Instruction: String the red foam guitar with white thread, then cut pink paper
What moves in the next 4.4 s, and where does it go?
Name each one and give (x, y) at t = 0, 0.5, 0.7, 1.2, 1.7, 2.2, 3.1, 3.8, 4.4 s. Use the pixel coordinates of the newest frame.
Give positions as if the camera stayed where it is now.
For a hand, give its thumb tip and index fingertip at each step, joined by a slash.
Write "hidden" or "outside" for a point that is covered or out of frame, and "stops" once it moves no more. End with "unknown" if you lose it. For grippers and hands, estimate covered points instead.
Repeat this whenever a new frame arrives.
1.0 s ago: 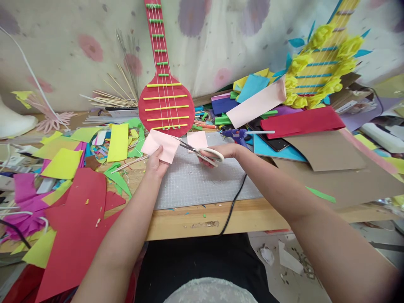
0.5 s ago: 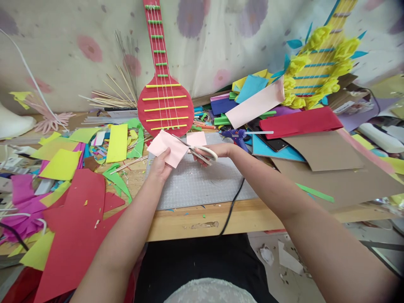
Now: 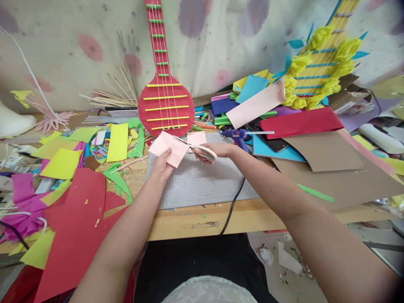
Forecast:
folded pink paper: (169, 148) (169, 148) (168, 149) (170, 148) (174, 150) (173, 150) (174, 150) (174, 151) (152, 146)
white-handled scissors: (196, 149) (195, 148) (195, 149) (199, 151) (195, 149) (194, 148) (194, 147) (190, 144) (171, 140)
left hand: (171, 148)/(169, 142) (171, 149)/(168, 142) (171, 148)/(167, 142) (173, 149)/(170, 142) (178, 151)/(176, 144) (177, 151)/(175, 144) (177, 151)/(175, 143) (179, 150)/(176, 143) (156, 146)/(153, 138)
right hand: (192, 151)/(198, 158) (190, 153)/(198, 156) (190, 154)/(198, 156) (192, 151)/(198, 161) (187, 149)/(196, 159) (187, 151)/(195, 157) (185, 150)/(195, 158) (182, 147)/(195, 155) (162, 141)/(175, 148)

